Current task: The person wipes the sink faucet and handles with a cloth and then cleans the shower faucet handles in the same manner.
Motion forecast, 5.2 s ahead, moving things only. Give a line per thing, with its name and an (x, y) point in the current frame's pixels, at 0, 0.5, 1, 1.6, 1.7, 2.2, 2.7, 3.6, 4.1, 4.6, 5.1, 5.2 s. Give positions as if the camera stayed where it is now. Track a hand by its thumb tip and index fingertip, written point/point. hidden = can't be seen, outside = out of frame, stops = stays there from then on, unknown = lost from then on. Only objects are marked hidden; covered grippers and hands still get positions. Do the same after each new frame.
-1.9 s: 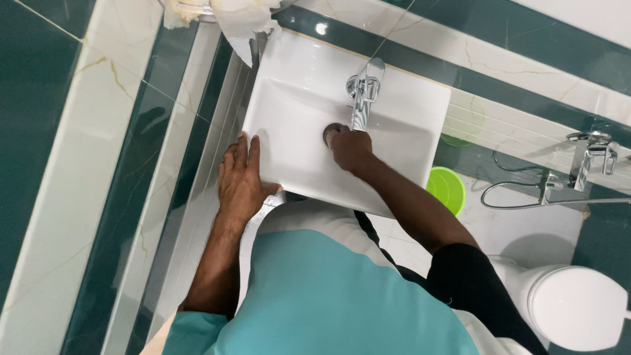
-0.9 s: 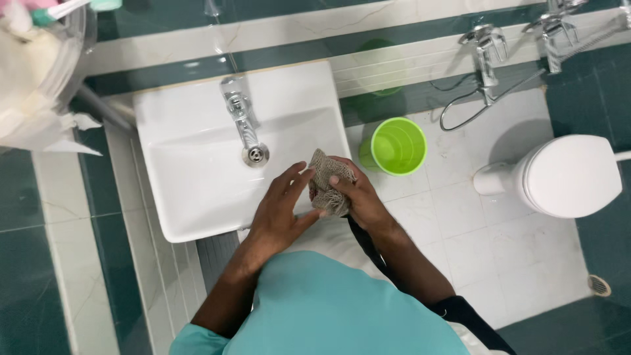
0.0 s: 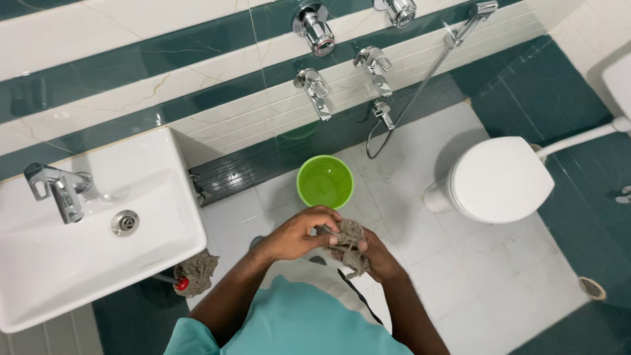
beige woven cloth with red edge: (348, 245) (322, 159) (279, 44) (294, 39) (285, 37) (287, 34) (275, 48) (274, 37) (295, 36) (291, 49) (294, 55) (293, 46)
left hand: (336, 243)/(338, 233) (299, 145)/(303, 134) (282, 78)/(274, 41) (320, 73)/(308, 37) (304, 82)/(287, 45) (309, 70)/(297, 32) (299, 86)/(267, 52) (295, 69)/(266, 28) (316, 69)/(305, 30) (279, 50)/(265, 24) (278, 45)/(267, 32) (268, 42)/(256, 28)
right hand: (366, 238)/(337, 226) (323, 167)/(318, 157) (284, 59)/(280, 26) (299, 54)/(312, 28) (278, 63)/(297, 20) (291, 45)/(302, 18) (274, 70)/(266, 38) (270, 57)/(272, 19) (312, 64)/(316, 31) (312, 49)/(312, 33) (314, 35)/(322, 22) (313, 18)/(324, 5)

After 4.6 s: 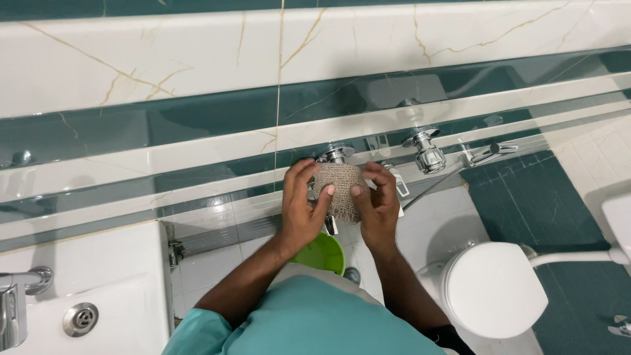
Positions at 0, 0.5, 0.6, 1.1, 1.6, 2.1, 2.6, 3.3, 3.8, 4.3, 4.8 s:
beige woven cloth with red edge: (338, 188) (338, 190) (340, 186) (341, 179) (343, 216) (338, 174) (338, 178) (334, 181) (316, 174) stops
left hand: (328, 189)/(318, 167) (324, 180)/(315, 166) (317, 180)/(307, 166) (309, 192)/(320, 163) (324, 212)/(326, 197) (311, 172)/(317, 161) (319, 183)/(320, 161) (313, 189)/(316, 164) (312, 209)/(301, 179) (328, 205)/(319, 173) (307, 198)/(299, 173)
right hand: (357, 189)/(358, 174) (359, 174)/(367, 165) (361, 164)/(374, 156) (364, 154)/(370, 149) (400, 166)/(408, 165) (367, 153)/(358, 147) (357, 164)/(349, 153) (357, 181)/(342, 154) (303, 194)/(310, 165) (325, 185)/(341, 156) (313, 186)/(335, 155)

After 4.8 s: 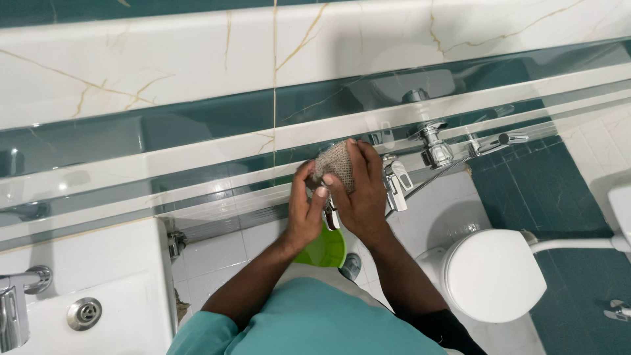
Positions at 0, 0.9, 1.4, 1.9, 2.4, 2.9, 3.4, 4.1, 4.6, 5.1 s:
beige woven cloth with red edge: (334, 167) (341, 171) (343, 167) (347, 170) (355, 174) (342, 171) (337, 169) (333, 164) (366, 153) (373, 149)
left hand: (321, 188)/(313, 162) (321, 167)/(316, 156) (318, 167)/(329, 151) (325, 168)/(332, 150) (342, 170)/(356, 133) (321, 163)/(340, 167) (311, 163)/(333, 157) (313, 168)/(312, 171) (319, 176)/(317, 180) (359, 167)/(353, 143)
right hand: (330, 176)/(353, 144) (364, 150)/(368, 152) (364, 146)/(356, 140) (369, 153)/(361, 142) (365, 170)/(365, 150) (365, 162)/(361, 145) (365, 151)/(347, 146) (365, 164)/(370, 133) (386, 146)/(382, 134) (378, 149)/(373, 138)

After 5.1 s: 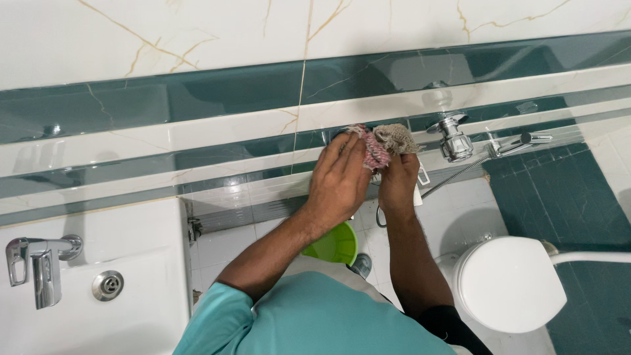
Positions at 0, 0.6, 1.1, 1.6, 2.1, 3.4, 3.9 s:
beige woven cloth with red edge: (383, 144) (389, 148) (391, 152) (378, 149) (370, 157) (368, 159) (364, 159)
left hand: (367, 161)/(363, 136) (370, 164)/(369, 139) (388, 163)/(390, 143) (324, 168)/(322, 152) (320, 168)/(318, 159) (318, 162)/(324, 157) (313, 160)/(317, 153)
right hand: (388, 145)/(384, 135) (390, 147)/(386, 137) (388, 154)/(382, 142) (420, 145)/(420, 137) (433, 146)/(421, 130) (401, 145)/(413, 136) (399, 143)/(406, 133)

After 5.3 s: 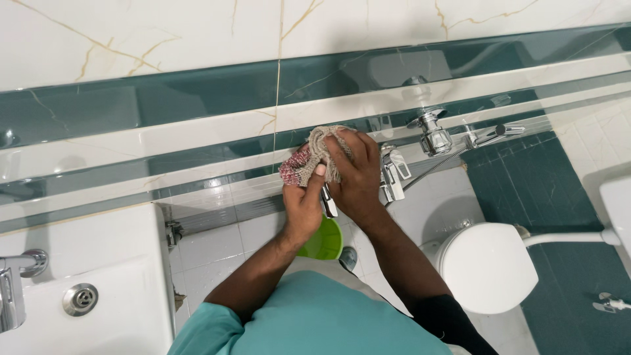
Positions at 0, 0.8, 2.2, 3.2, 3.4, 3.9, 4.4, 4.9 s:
beige woven cloth with red edge: (317, 154) (338, 157) (327, 160) (326, 157) (328, 165) (325, 179) (319, 163) (326, 156)
left hand: (321, 168)/(317, 146) (344, 180)/(330, 145) (332, 175)/(325, 149) (304, 166)/(306, 145) (304, 165)/(308, 150) (308, 177)/(304, 163) (300, 167)/(301, 156) (327, 171)/(316, 146)
right hand: (329, 164)/(328, 137) (335, 160)/(348, 135) (335, 159)/(338, 151) (337, 158)/(354, 133) (337, 157)/(371, 130) (339, 156)/(359, 130) (340, 157)/(372, 133) (337, 159)/(357, 132)

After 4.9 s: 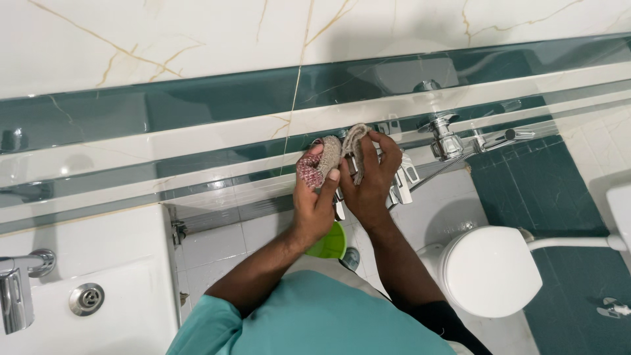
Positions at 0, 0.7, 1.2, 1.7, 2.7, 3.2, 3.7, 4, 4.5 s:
beige woven cloth with red edge: (333, 157) (329, 165) (323, 168) (320, 168) (315, 159) (352, 152) (347, 159) (346, 161) (362, 168)
left hand: (334, 173)/(323, 147) (330, 180)/(323, 155) (326, 175)/(320, 154) (318, 170)/(315, 152) (323, 174)/(315, 146) (354, 174)/(342, 139) (337, 175)/(327, 147) (330, 173)/(323, 148) (306, 177)/(297, 160)
right hand: (343, 160)/(365, 135) (340, 164)/(373, 138) (340, 167)/(350, 151) (345, 170)/(334, 164) (327, 188)/(340, 148) (355, 176)/(372, 146) (356, 166)/(371, 143) (367, 147)/(372, 158) (444, 156)/(441, 143)

